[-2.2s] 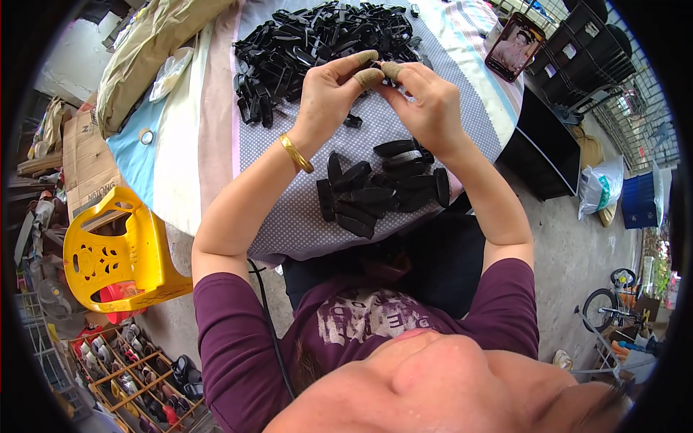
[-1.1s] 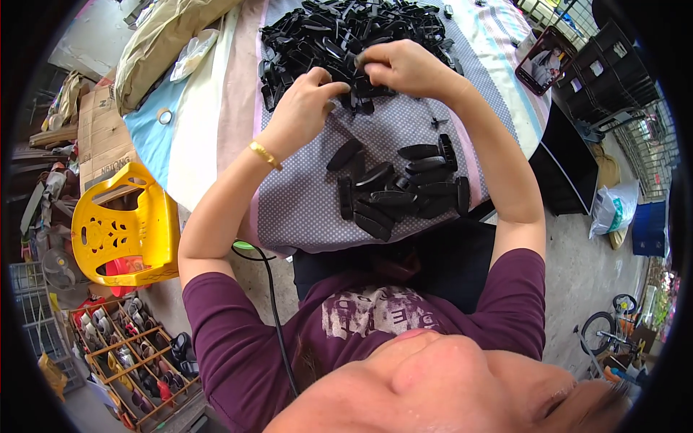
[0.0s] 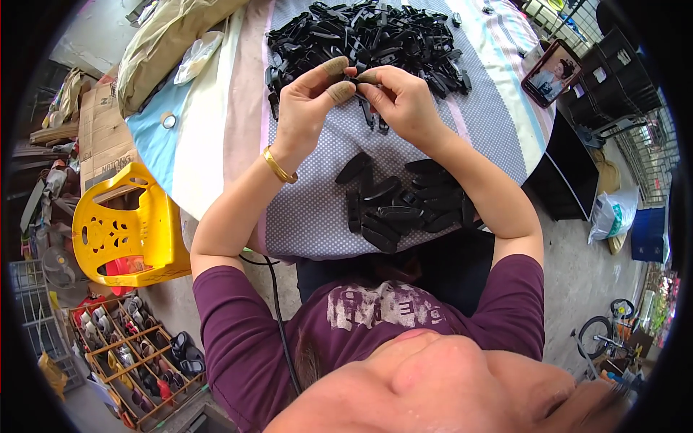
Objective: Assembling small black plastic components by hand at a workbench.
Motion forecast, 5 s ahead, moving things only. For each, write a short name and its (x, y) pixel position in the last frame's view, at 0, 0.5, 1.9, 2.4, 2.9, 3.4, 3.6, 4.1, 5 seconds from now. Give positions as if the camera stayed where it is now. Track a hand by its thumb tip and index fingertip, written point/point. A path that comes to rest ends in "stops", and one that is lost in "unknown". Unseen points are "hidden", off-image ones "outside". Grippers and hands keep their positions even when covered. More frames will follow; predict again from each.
black plastic hair clip: (355, 82) (359, 92) (337, 188) stops
black plastic hair clip: hidden hidden (357, 81) (366, 93) (357, 104) (350, 111) (340, 159) stops
black plastic hair clip: hidden hidden (374, 139) (374, 139) (374, 139) (382, 127) (386, 103) (359, 85) (363, 95)
left hand: (347, 87)/(345, 61) (348, 91)/(354, 67) (352, 98)/(346, 77) (355, 96)/(354, 75) (348, 100)/(355, 81) (354, 130)/(353, 101) (354, 127)/(358, 113) (351, 97)/(355, 81) (349, 88)/(351, 67)
right hand: (362, 86)/(358, 81) (354, 108)/(361, 96) (368, 94)/(364, 76) (361, 103)/(363, 84) (348, 129)/(359, 120) (389, 133)/(372, 119) (392, 88)/(383, 66) (368, 99)/(362, 74) (359, 106)/(366, 86)

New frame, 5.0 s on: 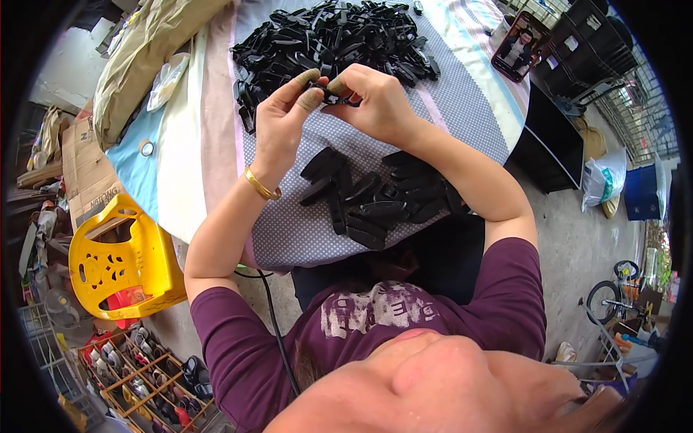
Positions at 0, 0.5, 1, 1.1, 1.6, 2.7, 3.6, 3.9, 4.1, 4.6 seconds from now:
black plastic hair clip: (330, 95) (325, 103) (342, 164) stops
black plastic hair clip: hidden hidden (310, 92) (304, 90) (308, 84) (330, 90) (363, 172) stops
black plastic hair clip: hidden hidden hidden hidden hidden hidden hidden hidden (331, 72) (315, 76)
left hand: (316, 91)/(315, 70) (319, 98)/(324, 81) (316, 101)/(309, 86) (306, 96)/(298, 84) (304, 78)/(311, 77) (317, 86)/(321, 70) (339, 125)/(346, 106) (333, 94)/(344, 82) (329, 92)/(332, 83) (306, 76)/(314, 55)
right hand: (328, 107)/(333, 87) (325, 124)/(326, 112) (359, 107)/(356, 100) (359, 106)/(358, 100) (345, 77)/(344, 58) (328, 101)/(333, 77) (373, 106)/(361, 95) (383, 68)/(374, 58) (377, 54)/(368, 40) (379, 46)/(370, 34)

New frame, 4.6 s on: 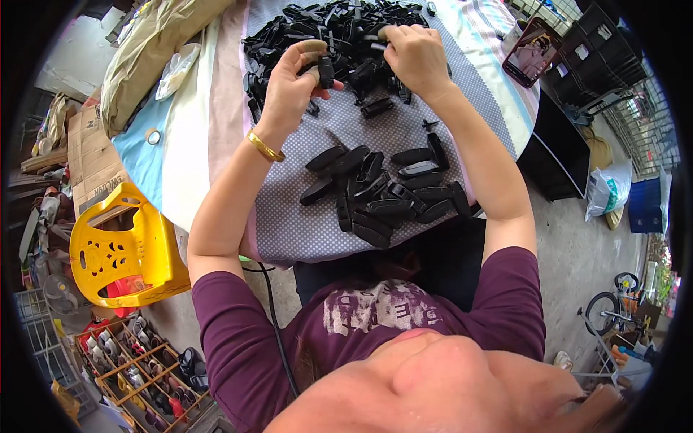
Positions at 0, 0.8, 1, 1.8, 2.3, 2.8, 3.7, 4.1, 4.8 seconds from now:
black plastic hair clip: (377, 107) (377, 107) (377, 107) (377, 107) (377, 107) (373, 106) (344, 64) (336, 56) (336, 56)
black plastic hair clip: (325, 71) (346, 72) (344, 67) (345, 70) (356, 111) (388, 147) stops
left hand: (315, 71)/(324, 51) (336, 68)/(341, 59) (333, 66)/(339, 56) (333, 65)/(340, 50) (363, 105)/(366, 82) (369, 116)/(367, 99) (347, 74)/(350, 61) (332, 65)/(329, 47) (335, 68)/(332, 52)
right hand: (389, 44)/(381, 32) (356, 68)/(340, 53) (355, 70)/(345, 47) (345, 82)/(352, 70) (390, 44)/(381, 46) (383, 37)/(372, 20) (364, 42)/(369, 29) (346, 69)/(343, 45) (345, 72)/(343, 48)

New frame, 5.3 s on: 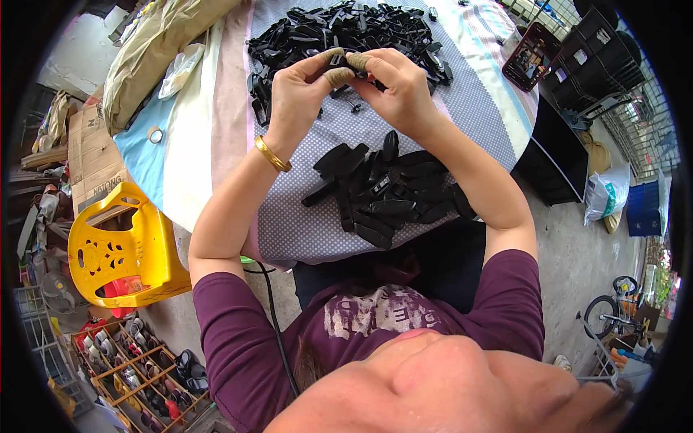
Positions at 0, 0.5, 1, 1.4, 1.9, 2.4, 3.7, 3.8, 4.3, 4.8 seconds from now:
black plastic hair clip: (349, 65) (352, 70) (348, 76) (386, 147) (380, 141) stops
black plastic hair clip: hidden hidden hidden hidden hidden (380, 81) (360, 60) (360, 61) (366, 62) (367, 73)
left hand: (344, 71)/(339, 54) (339, 65)/(348, 49) (363, 85)/(361, 56) (396, 155)/(399, 139) (341, 80)/(341, 65) (374, 85)/(381, 71) (345, 57)/(354, 47) (344, 58)/(353, 49) (349, 55)/(355, 43) (373, 74)/(376, 54)
right hand: (354, 79)/(351, 57) (341, 90)/(337, 80) (378, 69)/(368, 48) (378, 64)/(368, 50) (369, 68)/(357, 53) (407, 35)/(402, 26) (363, 68)/(367, 47) (361, 72)/(365, 52) (361, 64)/(376, 51) (390, 40)/(379, 41)

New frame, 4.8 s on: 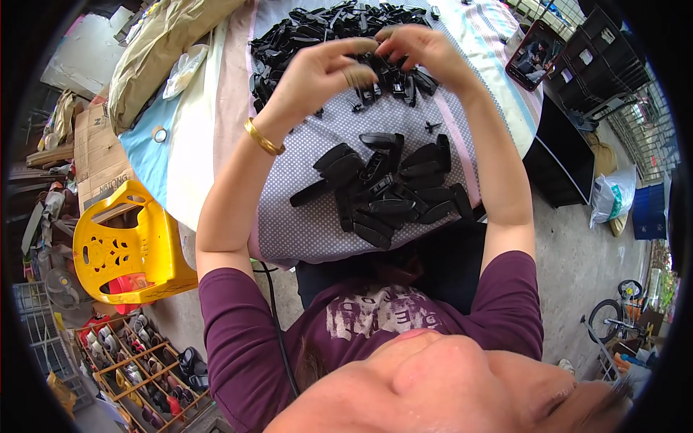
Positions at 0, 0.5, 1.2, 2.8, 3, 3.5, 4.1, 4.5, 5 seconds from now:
black plastic hair clip: (366, 71) (373, 138) stops
black plastic hair clip: hidden (365, 81) (362, 56) (361, 74) (387, 161) (404, 165) stops
black plastic hair clip: hidden hidden (387, 109) (387, 109) (381, 99) (366, 79) (348, 58) (353, 62) (358, 60)
left hand: (371, 72)/(375, 53) (373, 93)/(352, 64) (355, 67)/(356, 50) (343, 52)/(354, 40) (394, 144)/(400, 122) (385, 104)/(380, 90) (342, 53)/(353, 47) (342, 63)/(350, 50) (345, 53)/(352, 42)
right hand: (390, 38)/(379, 40) (409, 31)/(415, 24) (374, 53)/(364, 45) (368, 79)/(363, 76) (426, 32)/(426, 26) (423, 32)/(424, 24) (376, 49)/(368, 42) (368, 58)/(360, 50) (358, 71)/(364, 62)

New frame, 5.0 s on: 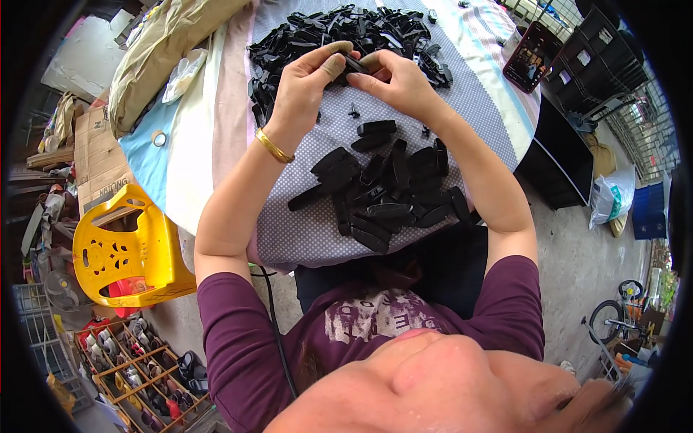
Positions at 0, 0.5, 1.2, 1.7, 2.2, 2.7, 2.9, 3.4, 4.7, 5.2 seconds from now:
black plastic hair clip: (354, 65) (365, 109) (387, 147) stops
black plastic hair clip: hidden hidden (408, 102) (374, 55) (364, 52) (365, 53) (367, 52) (365, 53) (378, 167) (378, 167)
black plastic hair clip: hidden hidden hidden (374, 105) (374, 105) (374, 105) (374, 105) (374, 105) (372, 55) (363, 42)
left hand: (341, 59)/(349, 47) (372, 97)/(376, 75) (391, 105)/(405, 97) (374, 69)/(365, 52) (357, 57)/(368, 45) (360, 56)/(360, 41) (354, 49)/(359, 38) (351, 45)/(361, 35) (356, 53)/(365, 44) (357, 56)/(347, 34)
right hand: (355, 76)/(360, 67) (399, 40)/(393, 44) (415, 44)/(418, 35) (403, 36)/(395, 29) (375, 50)/(371, 46) (371, 50)/(365, 51) (365, 55)/(370, 46) (367, 66)/(363, 59) (389, 38)/(380, 33) (368, 52)/(363, 52)

